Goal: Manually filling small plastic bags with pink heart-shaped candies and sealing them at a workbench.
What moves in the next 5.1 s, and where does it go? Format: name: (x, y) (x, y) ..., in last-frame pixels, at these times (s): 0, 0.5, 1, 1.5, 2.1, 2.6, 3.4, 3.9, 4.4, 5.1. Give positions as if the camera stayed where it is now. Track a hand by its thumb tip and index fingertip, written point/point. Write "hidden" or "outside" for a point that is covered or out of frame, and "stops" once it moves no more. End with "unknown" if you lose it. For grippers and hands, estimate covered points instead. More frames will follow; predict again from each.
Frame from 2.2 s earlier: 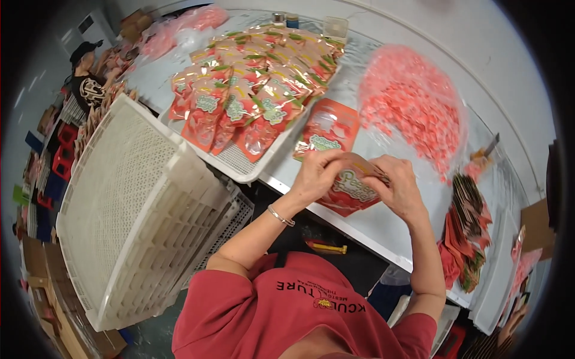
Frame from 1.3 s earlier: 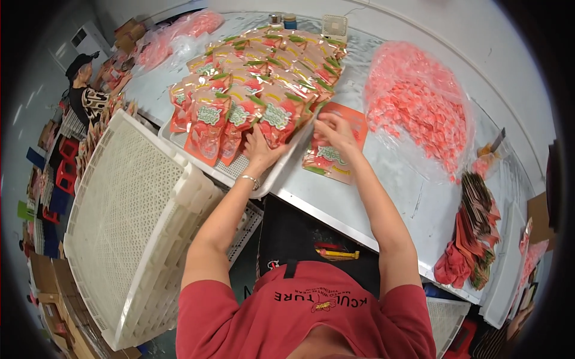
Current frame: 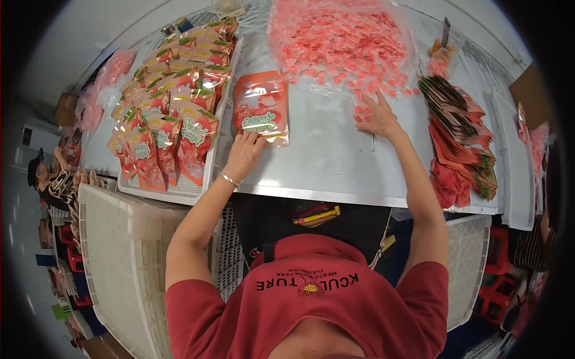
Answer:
red printed candy pouch: (261, 109) (272, 122) (281, 121) (290, 121) (273, 138) (274, 145) (275, 142) (318, 128) (324, 128) (312, 124)
handful of wrapped pink candies: (364, 112) (367, 120) (367, 120) (367, 120) (365, 126) (363, 140) (352, 138) (359, 100) (352, 64) hidden
left hand: (258, 147)/(263, 138) (274, 117)/(269, 120) (275, 109)/(271, 113) (287, 108)/(280, 112) (257, 114)/(253, 127) (260, 119)/(254, 133) (265, 116)/(257, 130) (310, 100)/(304, 106) (315, 91)/(311, 98) (295, 91)/(290, 97)
right hand: (362, 121)/(364, 100) (292, 128)/(285, 115) (289, 139)/(287, 136) (294, 149)/(291, 135) (342, 131)/(350, 120) (386, 134)/(382, 126) (339, 139)/(345, 125) (345, 109)/(346, 99) (333, 61)/(335, 57) (318, 144)/(321, 119)

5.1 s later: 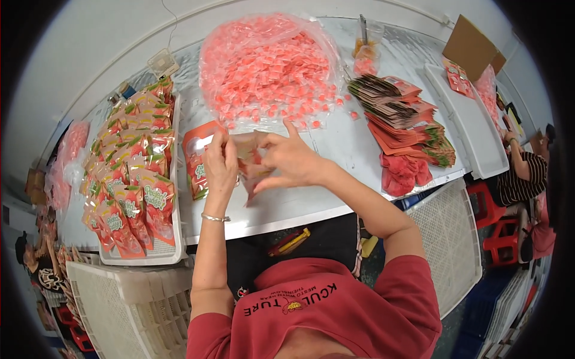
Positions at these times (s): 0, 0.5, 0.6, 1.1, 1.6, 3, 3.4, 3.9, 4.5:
red printed candy pouch: (252, 164) (237, 184) (230, 186) (230, 195) (222, 200) (265, 174) (250, 159) (250, 176) (241, 190)
handful of wrapped pink candies: hidden (303, 129) (299, 143) (307, 148) (300, 151) (262, 129) hidden hidden hidden
handful of wrapped pink candies: hidden hidden hidden hidden hidden hidden hidden (323, 107) (312, 150)
left hand: (228, 139)/(226, 146) (211, 162)/(213, 173) (209, 164)/(209, 176) (208, 172)/(207, 186) (198, 180)/(197, 193) (246, 132)/(246, 138) (234, 132)/(234, 140) (233, 152)/(228, 165) (221, 167)/(217, 181)
right hand: (260, 181)/(259, 157) (283, 144)/(289, 131) (292, 142)/(296, 132) (336, 130)/(330, 123) (291, 156)/(292, 138) (256, 126)/(255, 123) (261, 168)/(258, 148) (310, 112)/(316, 105) (324, 123)/(330, 115)

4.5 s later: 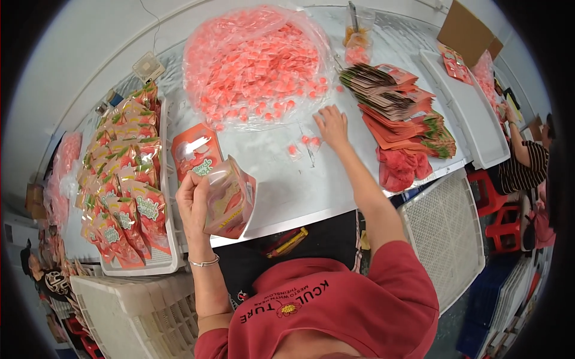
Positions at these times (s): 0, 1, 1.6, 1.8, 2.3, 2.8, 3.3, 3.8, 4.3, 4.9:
red printed candy pouch: (228, 199) (221, 214) (207, 220) (226, 198) (263, 177) (249, 157) (255, 188) (243, 185) (255, 197) (247, 215)
handful of wrapped pink candies: (305, 145) (297, 150) (294, 158) (301, 144) hidden hidden hidden hidden hidden hidden
left hand: (206, 177)/(204, 192) (195, 192)/(194, 206) (182, 197)/(182, 211) (202, 177)/(202, 190) (244, 131)/(245, 138) (227, 130)/(231, 135) (242, 158)/(250, 167) (227, 176)/(235, 169) (250, 175)/(250, 164) (226, 189)/(232, 181)
right hand: (316, 117)/(321, 108) (294, 140)/(299, 123) (279, 158)/(287, 136) (286, 148)/(291, 140) (239, 120)/(244, 117) (260, 163)/(256, 156) (275, 201)/(274, 185) (275, 170)/(269, 161) (274, 170)/(275, 162) (263, 178)/(265, 173)

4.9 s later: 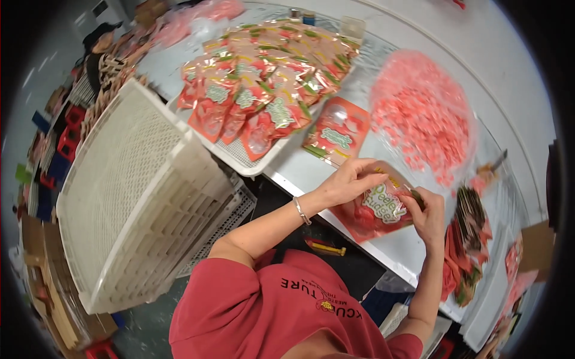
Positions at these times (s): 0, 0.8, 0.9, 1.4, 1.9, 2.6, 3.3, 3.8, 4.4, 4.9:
red printed candy pouch: (377, 205) (278, 112) (285, 104) (278, 95) (282, 115) stops
red printed candy pouch: (337, 132) (337, 132) (337, 132) (337, 132) (338, 131) (342, 145) (345, 144) (355, 139) (341, 145) (344, 142)
handful of wrapped pink candies: hidden hidden hidden hidden (412, 180) (419, 195) (419, 195) (408, 196) (386, 200) (386, 195)
left hand: (381, 175)/(385, 174) (284, 148)/(263, 111) (286, 135)/(265, 103) (279, 120)/(255, 95) (319, 156)/(331, 145) (347, 144)/(342, 142) (359, 136)/(360, 133) (364, 121)/(353, 125) (348, 122)/(338, 129) (348, 119)/(339, 127)
right hand: (404, 195)/(405, 193) (303, 102)/(312, 97) (313, 121)/(317, 117) (398, 129)/(412, 125) (402, 182)/(414, 171) (361, 159)/(363, 147) (340, 164)/(347, 151) (386, 184)/(396, 177) (422, 204)/(426, 198) (400, 202)/(407, 198)

